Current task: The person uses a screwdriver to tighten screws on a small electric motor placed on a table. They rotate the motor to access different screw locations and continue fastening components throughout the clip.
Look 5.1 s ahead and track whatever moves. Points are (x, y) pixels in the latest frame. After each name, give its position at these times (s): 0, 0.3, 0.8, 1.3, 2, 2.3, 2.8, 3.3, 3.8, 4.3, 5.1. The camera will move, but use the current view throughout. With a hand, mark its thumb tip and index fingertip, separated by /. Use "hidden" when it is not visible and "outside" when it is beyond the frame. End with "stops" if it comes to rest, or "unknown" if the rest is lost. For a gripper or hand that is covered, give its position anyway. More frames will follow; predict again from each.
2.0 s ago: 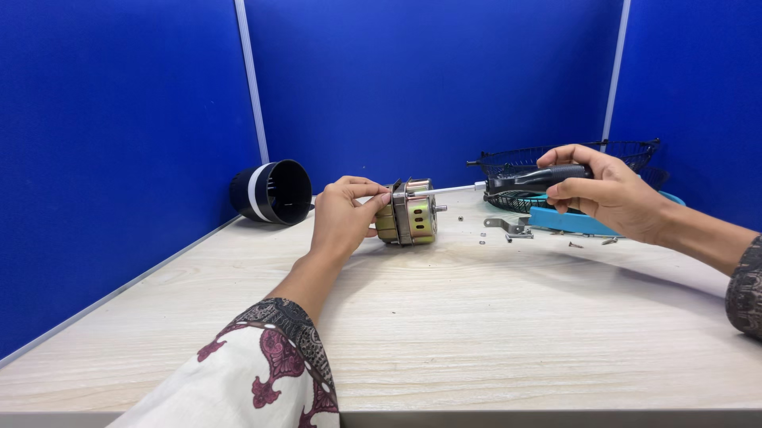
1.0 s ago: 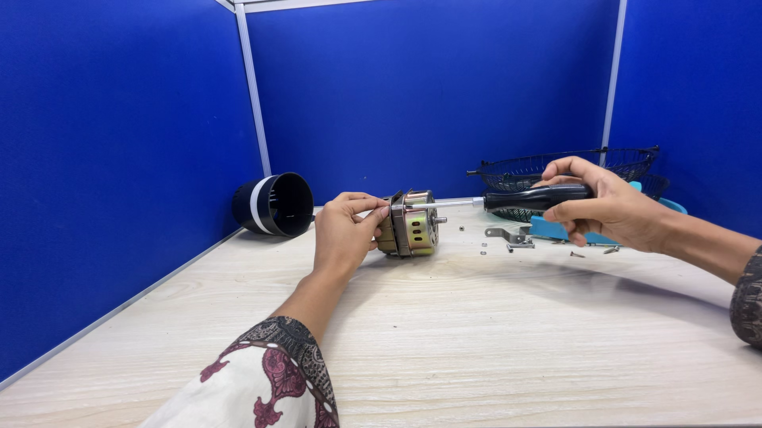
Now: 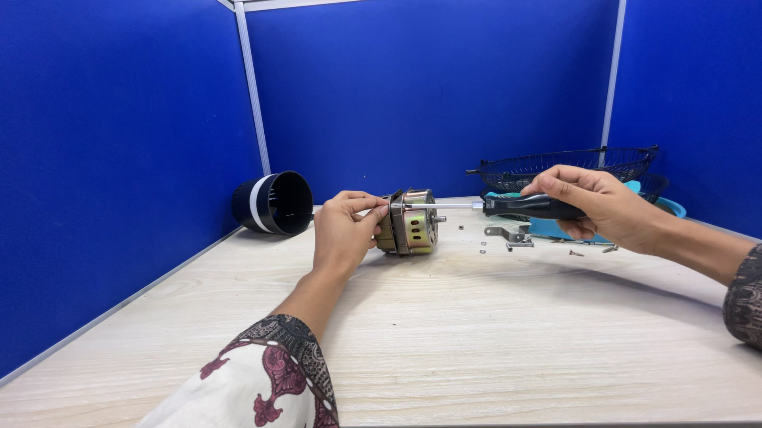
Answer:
left hand: (388, 208)/(390, 206) (389, 210)/(390, 206) (396, 235)/(394, 200) (400, 241)/(400, 204) (394, 241)/(387, 207) (395, 242)/(388, 208) (395, 240)/(389, 207) (392, 241)/(385, 207) (395, 242)/(388, 205) (389, 239)/(386, 207) (385, 186)/(385, 186)
right hand: (544, 184)/(526, 200) (546, 214)/(535, 189) (557, 168)/(540, 175) (552, 178)/(541, 183) (532, 239)/(524, 198) (542, 226)/(538, 180) (544, 204)/(536, 189) (528, 212)/(528, 213) (535, 237)/(520, 213) (521, 236)/(507, 206) (522, 220)/(505, 205)

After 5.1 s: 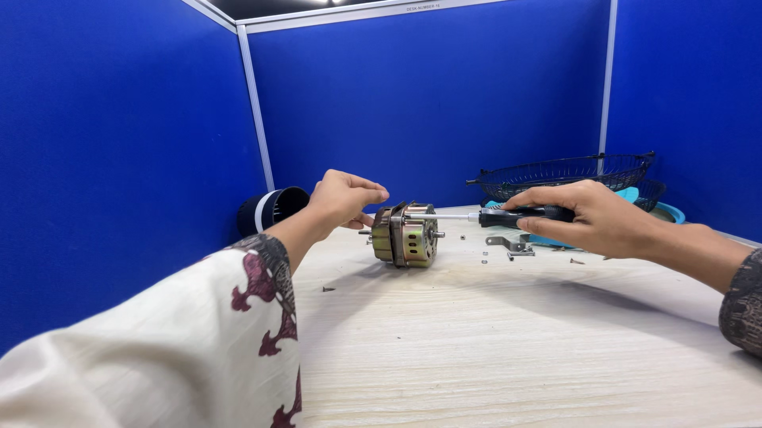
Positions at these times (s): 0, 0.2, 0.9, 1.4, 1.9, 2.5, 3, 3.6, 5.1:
black-handled screwdriver: (495, 218) (500, 217) (497, 233) (497, 229) (497, 229) (494, 230) (492, 231) (530, 231) (528, 258)
left hand: (384, 198)/(384, 197) (400, 202)/(398, 203) (387, 211)/(395, 203) (390, 211)/(395, 202) (389, 210)/(396, 202) (387, 209)/(392, 201) (383, 211)/(391, 203) (437, 237)/(404, 227) (454, 261)/(378, 213)
right hand: (518, 229)/(502, 214) (531, 227)/(514, 213) (530, 239)/(509, 227) (531, 239)/(511, 225) (532, 238)/(513, 225) (512, 252)/(503, 221) (509, 236)/(509, 251) (540, 240)/(541, 231) (507, 208)/(516, 201)

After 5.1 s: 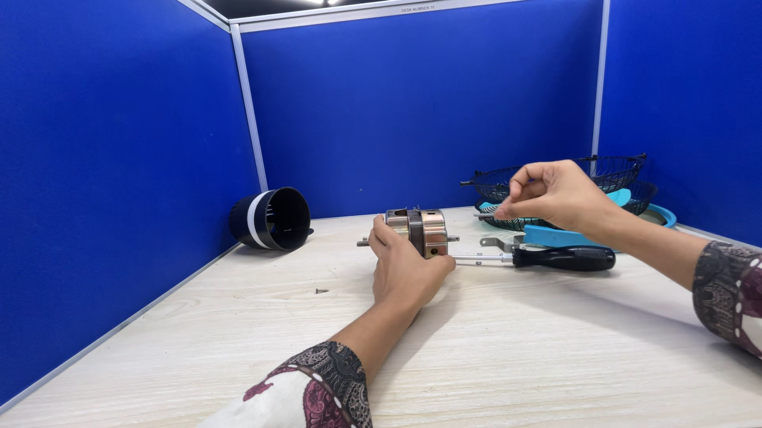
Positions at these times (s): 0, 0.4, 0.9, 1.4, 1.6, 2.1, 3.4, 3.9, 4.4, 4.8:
small metal electric motor: (416, 234) (422, 235) (424, 238) (422, 242) (420, 245) (418, 248) (416, 254) (417, 252) (423, 241) (423, 241)
long silver screw: (486, 215) (451, 223) (439, 224) (437, 223) hidden hidden hidden hidden hidden hidden
left hand: (452, 263)/(376, 215) (456, 264)/(383, 216) (453, 262)/(386, 217) (435, 291)/(375, 194) (390, 286)/(434, 202) (388, 255)/(445, 226) (441, 257)/(422, 222) (444, 253)/(413, 222) (449, 243)/(422, 211) (446, 245)/(421, 211)
right hand: (506, 210)/(514, 203) (459, 219)/(480, 207) (450, 223)/(463, 206) (523, 220)/(514, 213) (529, 240)/(524, 233) (485, 257)/(473, 257) (461, 218)/(468, 195) (454, 220)/(466, 196) (449, 223)/(456, 203) (447, 221)/(442, 220)

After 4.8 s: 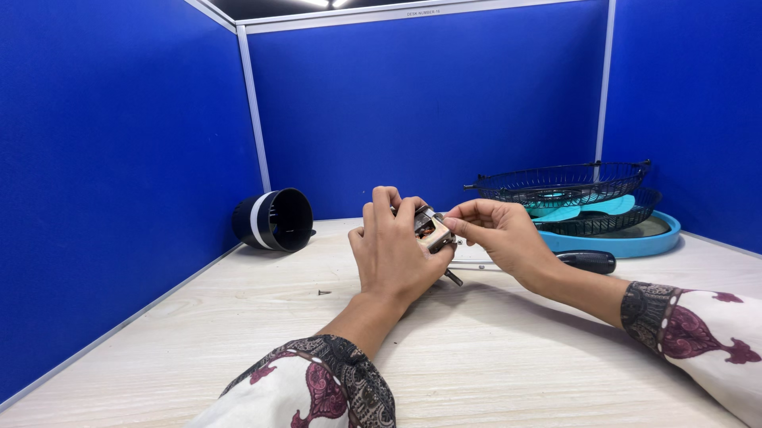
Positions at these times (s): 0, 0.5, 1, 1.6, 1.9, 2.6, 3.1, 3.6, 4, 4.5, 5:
left hand: (447, 247)/(422, 213) (454, 250)/(425, 212) (455, 253)/(427, 213) (457, 249)/(425, 216) (458, 251)/(426, 222) (459, 250)/(432, 219) (462, 254)/(435, 224) (463, 255)/(434, 224) (463, 253)/(433, 223) (461, 253)/(434, 221) (429, 264)/(433, 220)
right hand: (448, 223)/(443, 222) (451, 226)/(446, 221) (455, 228)/(450, 222) (454, 225)/(446, 219) (455, 229)/(446, 221) (455, 228)/(450, 225) (462, 233)/(450, 224) (465, 235)/(453, 223) (466, 234)/(456, 225) (476, 236)/(459, 219) (503, 266)/(503, 254)

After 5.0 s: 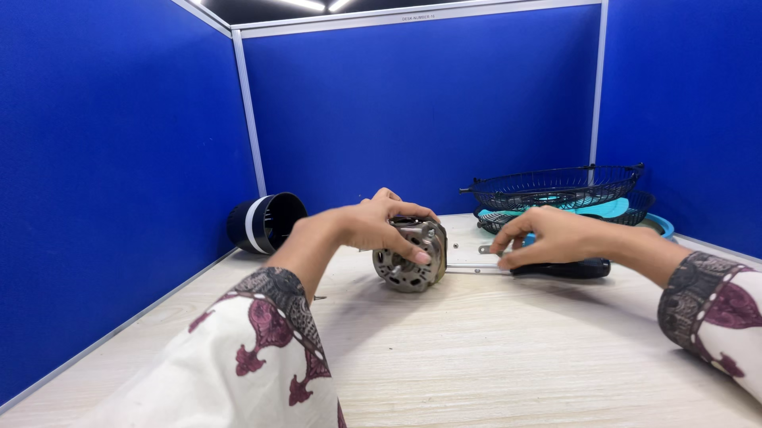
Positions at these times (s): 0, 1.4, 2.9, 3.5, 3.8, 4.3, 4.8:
black-handled screwdriver: (531, 269) (505, 230) (504, 224) (516, 231) (509, 212) (506, 203) (506, 206)
left hand: (425, 266)/(429, 222) (394, 236)/(395, 228) stops
right hand: (499, 267)/(499, 255) (511, 245)/(507, 229) (518, 236)/(506, 218) (563, 240)/(532, 224) (553, 189)/(544, 193) (554, 179)/(540, 175) (551, 178)/(542, 218)

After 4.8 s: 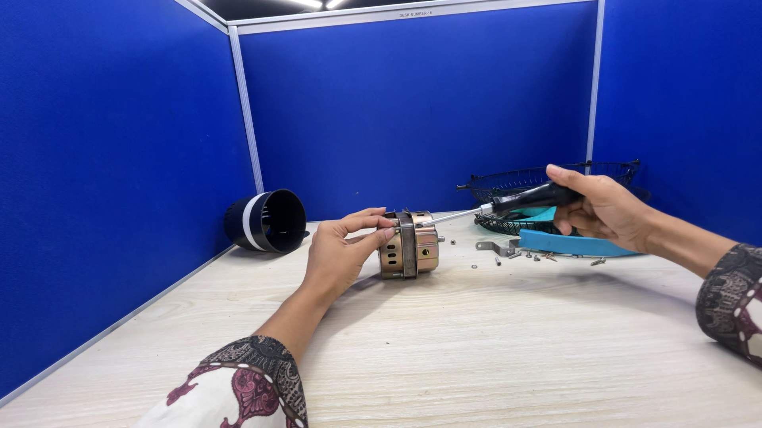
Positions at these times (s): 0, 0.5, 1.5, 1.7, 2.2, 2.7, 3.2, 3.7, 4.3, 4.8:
right hand: (550, 175)/(541, 215) (557, 183)/(546, 182) (562, 174)/(537, 158) (558, 172)/(532, 170) (568, 177)/(544, 178) (551, 178)/(534, 177) (555, 181)/(538, 176) (565, 183)/(546, 172) (553, 181)/(516, 194) (551, 177)/(524, 193)

